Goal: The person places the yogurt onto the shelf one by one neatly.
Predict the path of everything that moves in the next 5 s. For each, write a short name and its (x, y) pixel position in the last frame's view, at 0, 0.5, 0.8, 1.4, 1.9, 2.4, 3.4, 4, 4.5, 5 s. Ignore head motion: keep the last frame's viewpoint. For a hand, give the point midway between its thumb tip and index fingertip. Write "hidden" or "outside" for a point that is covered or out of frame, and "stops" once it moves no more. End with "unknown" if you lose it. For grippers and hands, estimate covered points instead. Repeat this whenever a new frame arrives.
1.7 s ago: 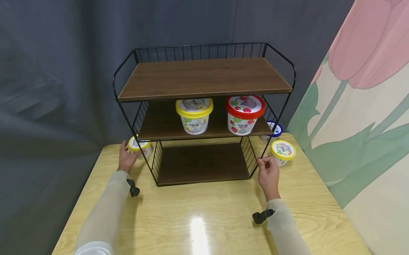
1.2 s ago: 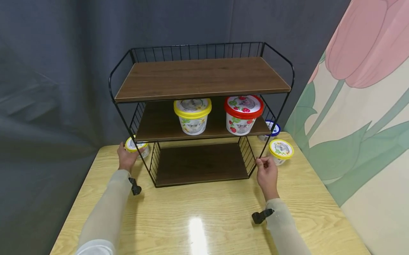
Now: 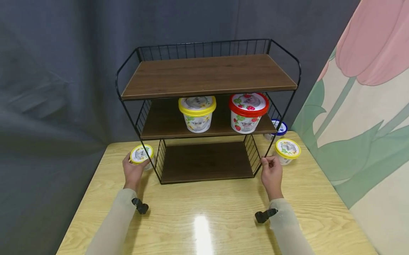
yogurt tub with yellow lid: (142, 157) (142, 168) (143, 172) (144, 173) (144, 174) (142, 177) (139, 180) (134, 182) (128, 176) (129, 166)
left hand: (143, 156) (142, 168) (145, 172) (142, 168) (145, 172) (143, 176) (137, 180) (135, 182) (128, 176) (130, 165)

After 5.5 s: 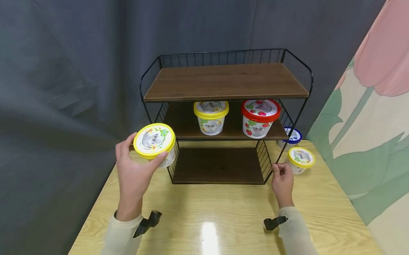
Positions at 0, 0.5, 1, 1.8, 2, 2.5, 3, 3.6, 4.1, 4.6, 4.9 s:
yogurt tub with yellow lid: (156, 145) (167, 127) (175, 120) stops
left hand: (156, 143) (170, 124) (178, 115) (180, 105) (178, 105) (171, 115) (160, 149) (174, 163) stops
right hand: (279, 165) (279, 165) (279, 165) (279, 165) (279, 165) (279, 164) (279, 165) (279, 165) (279, 166) (297, 170) (309, 174)

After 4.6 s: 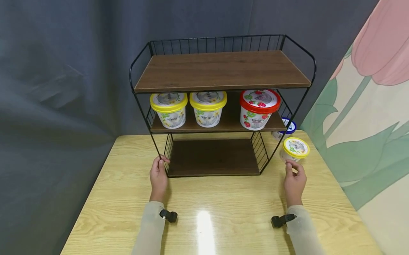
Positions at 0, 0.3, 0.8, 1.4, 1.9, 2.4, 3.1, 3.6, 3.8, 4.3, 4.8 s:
yogurt tub with yellow lid: (294, 150) (294, 150) (294, 150) (293, 150) (293, 149) (293, 149) (294, 150) (288, 149) (285, 147) (285, 147) (283, 150)
right hand: (292, 161) (304, 165) (307, 154) (301, 143) (301, 143) (304, 143) (305, 150) (299, 150) (296, 148) (293, 144) (295, 147)

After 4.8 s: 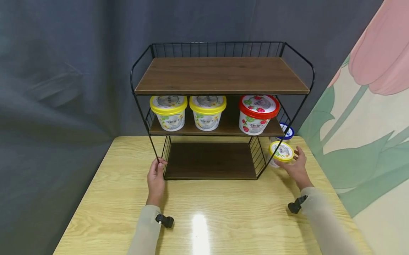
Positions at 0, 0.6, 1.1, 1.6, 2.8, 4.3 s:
yogurt tub with yellow lid: (281, 154) (280, 154) (278, 158) (282, 162) stops
right hand: (292, 152) (287, 152) (286, 156) (293, 161) stops

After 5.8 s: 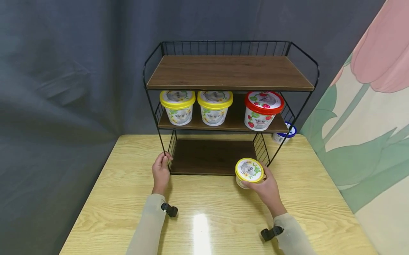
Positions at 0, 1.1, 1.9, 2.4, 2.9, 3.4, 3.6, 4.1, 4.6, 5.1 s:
yogurt tub with yellow lid: (249, 174) (195, 151) stops
right hand: (256, 171) (200, 147) (199, 146) (217, 157) (239, 187) (263, 194) (283, 184) (295, 159) (295, 143) (297, 136)

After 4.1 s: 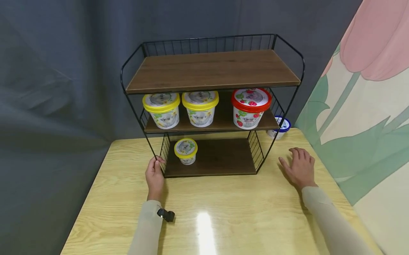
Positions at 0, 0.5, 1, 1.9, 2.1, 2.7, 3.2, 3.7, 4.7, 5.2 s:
yogurt tub with blue lid: (279, 127) (279, 127) (279, 127) (280, 128) (279, 128) (282, 138) (283, 159) (284, 172) (283, 171) (287, 167)
right hand: (290, 154) (289, 138) (291, 131) (290, 124) (289, 123) (290, 134) (293, 155) (294, 169) (294, 165) (297, 164)

